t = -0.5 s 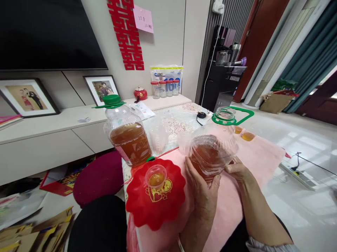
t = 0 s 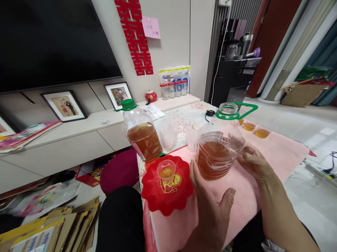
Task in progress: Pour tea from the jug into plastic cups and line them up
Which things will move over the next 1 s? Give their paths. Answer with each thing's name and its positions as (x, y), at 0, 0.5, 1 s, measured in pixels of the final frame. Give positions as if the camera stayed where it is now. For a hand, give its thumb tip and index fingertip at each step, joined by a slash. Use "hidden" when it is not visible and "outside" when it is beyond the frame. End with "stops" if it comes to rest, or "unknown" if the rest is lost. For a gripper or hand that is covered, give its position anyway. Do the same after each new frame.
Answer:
left hand: (220, 186)/(195, 165) (176, 174)/(152, 158) (175, 172)/(157, 158)
right hand: (244, 153)/(231, 138) (290, 141)/(290, 137) (202, 181)/(201, 185)

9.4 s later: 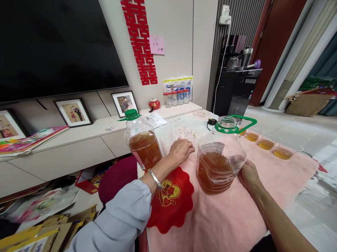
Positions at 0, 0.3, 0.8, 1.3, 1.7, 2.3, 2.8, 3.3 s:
small clear plastic cup: hidden hidden (191, 153) (188, 149) (175, 167) (164, 182) stops
left hand: (193, 150)/(192, 152) (192, 146)/(192, 148) (191, 147)/(191, 148) (191, 142)/(192, 142) (172, 167)/(173, 170) (163, 195)/(169, 185) (229, 196)/(193, 164) (226, 184)/(198, 162)

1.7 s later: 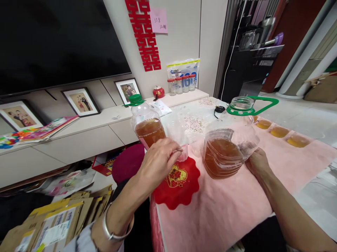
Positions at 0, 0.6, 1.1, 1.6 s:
small clear plastic cup: (181, 152) (170, 166) stops
left hand: (178, 152)/(179, 155) (170, 178)/(175, 169) (235, 180)/(199, 150) (233, 169)/(204, 148)
right hand: (242, 141)/(239, 142) (243, 142)/(239, 142) (247, 143)/(233, 139) (240, 164)/(231, 139)

